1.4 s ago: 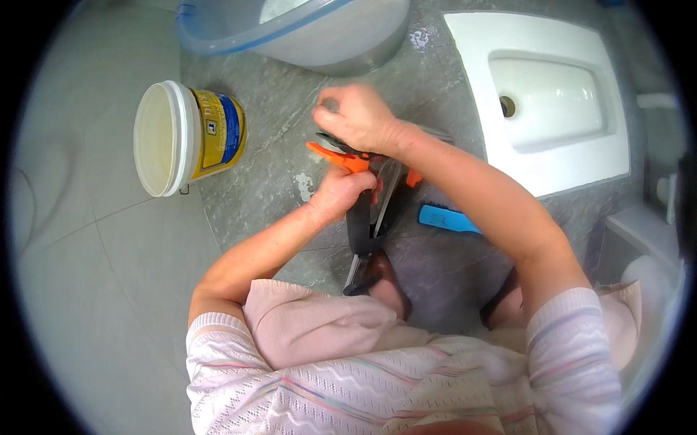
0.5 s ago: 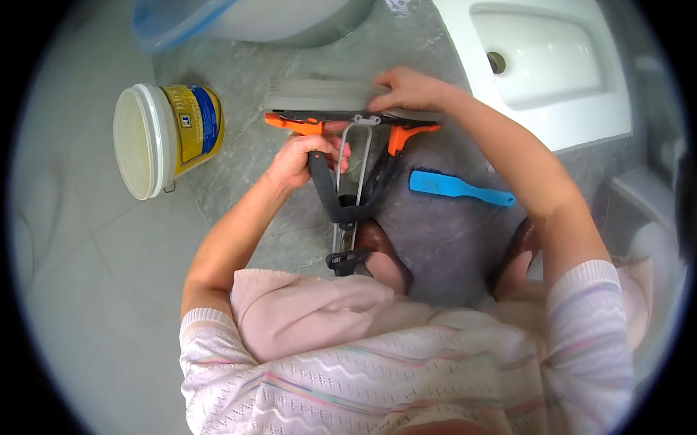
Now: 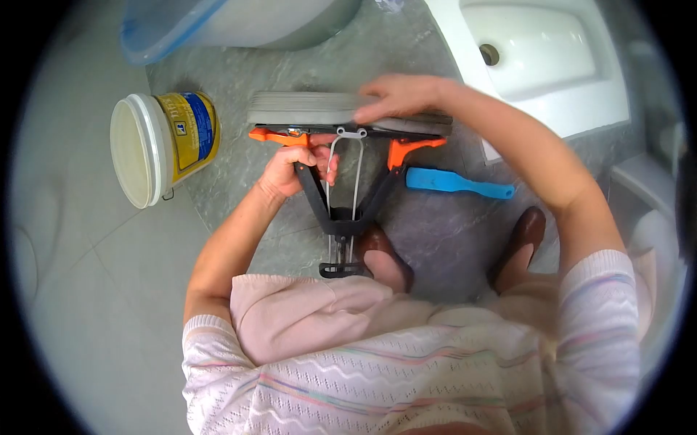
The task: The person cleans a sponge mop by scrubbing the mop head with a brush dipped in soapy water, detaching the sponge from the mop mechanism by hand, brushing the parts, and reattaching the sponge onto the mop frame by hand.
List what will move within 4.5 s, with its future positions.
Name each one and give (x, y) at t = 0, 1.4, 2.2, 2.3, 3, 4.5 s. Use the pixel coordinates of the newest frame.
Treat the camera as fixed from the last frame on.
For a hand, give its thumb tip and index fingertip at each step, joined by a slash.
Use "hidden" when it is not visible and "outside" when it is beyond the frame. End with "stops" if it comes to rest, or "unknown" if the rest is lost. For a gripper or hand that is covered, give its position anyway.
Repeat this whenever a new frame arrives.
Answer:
sponge mop with orange clamps: (346, 179) (344, 187) (347, 187) (346, 187) (379, 164) (408, 166)
left hand: (309, 159)/(336, 139) (304, 158)/(334, 136) (303, 161)/(334, 141) (309, 152)/(329, 135) (361, 265)/(366, 245) (362, 279)/(371, 261)
right hand: (360, 122)/(365, 108) (424, 119)/(418, 110) (422, 114)/(413, 97) (421, 112)/(417, 102) (470, 87)/(461, 86) (397, 33)/(427, 49)

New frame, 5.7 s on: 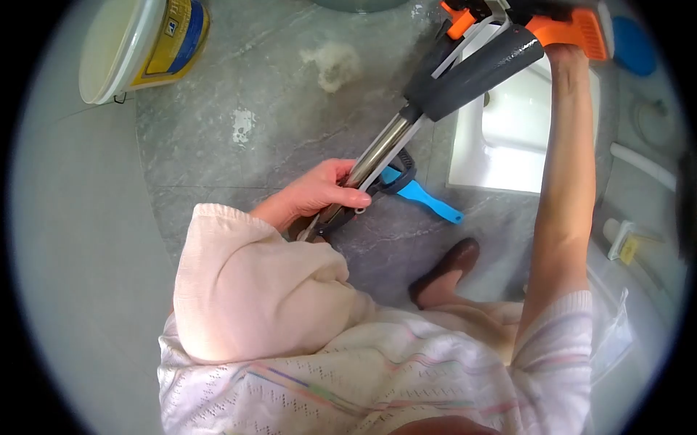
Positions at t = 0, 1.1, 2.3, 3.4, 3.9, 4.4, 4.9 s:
sponge mop with orange clamps: (457, 71) (484, 55) (466, 45) (423, 110) (407, 107) (414, 98) (426, 91)
left hand: (365, 202)/(371, 184) (407, 134)/(404, 123) (384, 166)/(376, 155) (432, 70)/(470, 63) (471, 91)/(489, 79) (497, 91)/(499, 80) (514, 95)/(510, 91)
right hand: (580, 7)/outside (490, 34)/(500, 50) (564, 61)/(531, 46) (456, 97)/(456, 93) (451, 88)/(454, 81) (454, 91)/(456, 90) (456, 85)/(457, 85)

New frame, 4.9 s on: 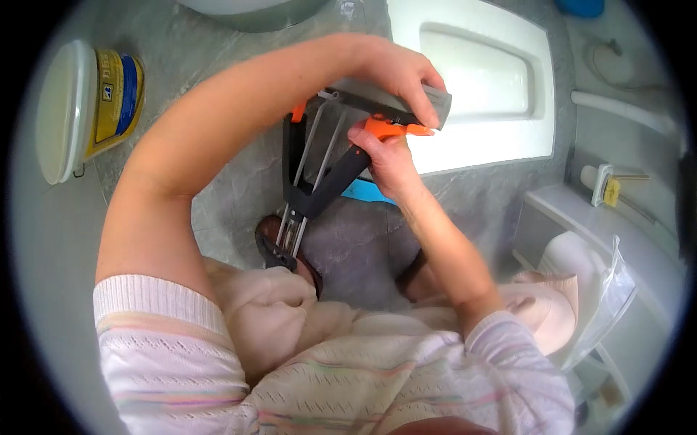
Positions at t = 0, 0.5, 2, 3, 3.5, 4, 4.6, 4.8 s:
sponge mop with orange clamps: (322, 158) (327, 148) (392, 151) (314, 148) (306, 135) (311, 140) (312, 148) (309, 154)
left hand: (424, 116)/(422, 102) (430, 72)/(428, 64) (426, 128)/(338, 75) (347, 152)/(320, 118) (342, 150)/(303, 111) (339, 145)/(280, 102) (313, 148)/(272, 111) (315, 149)/(277, 109)
right hand: (353, 132)/(356, 128) (357, 129)/(362, 125) (423, 72)/(416, 59) (353, 123)/(279, 97) (349, 102)/(293, 79) (349, 95)/(292, 76) (349, 84)/(284, 64) (336, 97)/(285, 82)

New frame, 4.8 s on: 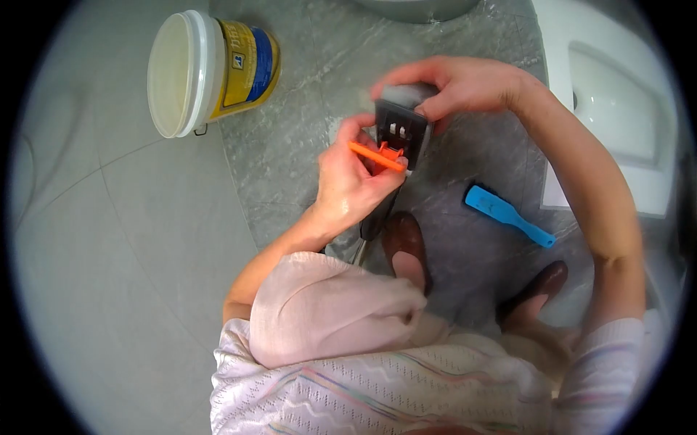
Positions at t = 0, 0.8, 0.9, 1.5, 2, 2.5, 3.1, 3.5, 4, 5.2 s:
sponge mop with orange clamps: (390, 169) (401, 175) (403, 177) (399, 167) (388, 167) (385, 171) (397, 186) (399, 184) stops
left hand: (400, 165)/(372, 121) (407, 177)/(389, 133) (410, 179)/(389, 132) (417, 139)/(383, 102) (405, 135)/(381, 105) (401, 137)/(373, 101) (385, 143)/(369, 109) (383, 143)/(368, 106) (385, 140)/(372, 103) (387, 146)/(374, 114)
right hand: (418, 123)/(381, 98) (423, 131)/(408, 120) (425, 129)/(408, 114) (411, 96)/(398, 74) (405, 109)/(396, 100) (405, 107)/(392, 79) (399, 129)/(384, 93) (398, 125)/(385, 101) (392, 127)/(368, 86) (384, 120)/(367, 80)

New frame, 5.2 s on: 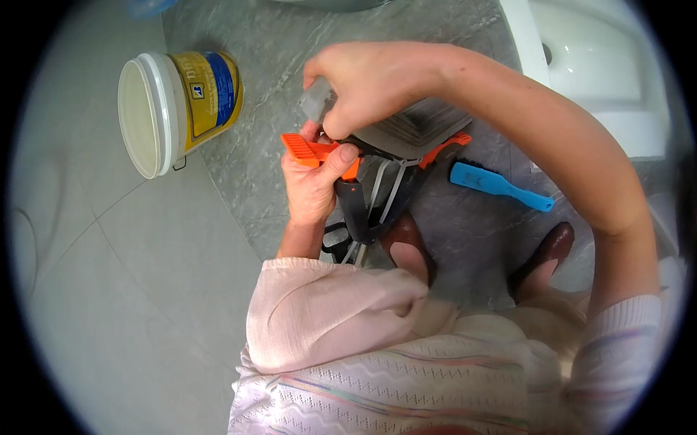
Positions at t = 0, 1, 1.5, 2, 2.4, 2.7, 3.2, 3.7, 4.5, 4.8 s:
sponge mop with orange clamps: (381, 187) (359, 182) (356, 146) (341, 134) (338, 140) (335, 158) (319, 167) (316, 154) (310, 152) (309, 155)
left hand: (355, 150)/(337, 117) (260, 109)/(285, 103) (262, 76)/(283, 73) (406, 142)/(382, 112) (362, 155)/(361, 137) (357, 162)/(359, 141) (342, 162)/(345, 148) (316, 157)/(319, 137) (224, 97)/(297, 90) (237, 99)/(288, 91)
right hand: (344, 126)/(322, 86) (420, 141)/(411, 94) (437, 103)/(423, 58) (414, 91)/(407, 64) (376, 106)/(361, 75) (360, 139)/(325, 87) (327, 119)/(302, 84) (278, 96)/(275, 62) (274, 92)/(278, 71) (275, 94)/(280, 72)

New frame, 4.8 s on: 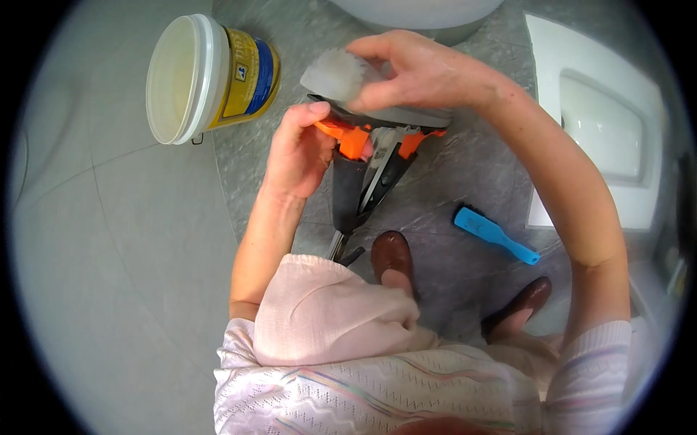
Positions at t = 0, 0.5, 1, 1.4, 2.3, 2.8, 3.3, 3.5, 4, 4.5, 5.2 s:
sponge mop with orange clamps: (365, 169) (366, 164) (364, 167) (356, 153) (334, 153) (444, 157) (445, 168) (452, 174) (455, 188) (451, 189) (452, 183)
blue scrub brush: (494, 235) (494, 235) (498, 219) hidden hidden (573, 145) (542, 143) (514, 122) (494, 102) (424, 65) (524, 116)
left hand: (316, 95)/(358, 105) (290, 105)/(347, 102) (274, 95)/(337, 94) (322, 96)/(354, 99) (342, 130)/(349, 123) (493, 188)/(495, 151) (447, 87)/(404, 74) (448, 85)/(396, 72) (453, 92)/(411, 75) (446, 88)/(410, 74) (445, 85)/(405, 70)
right hand: (358, 105)/(358, 86) (429, 128)/(426, 76) (511, 231)/(502, 200) unknown

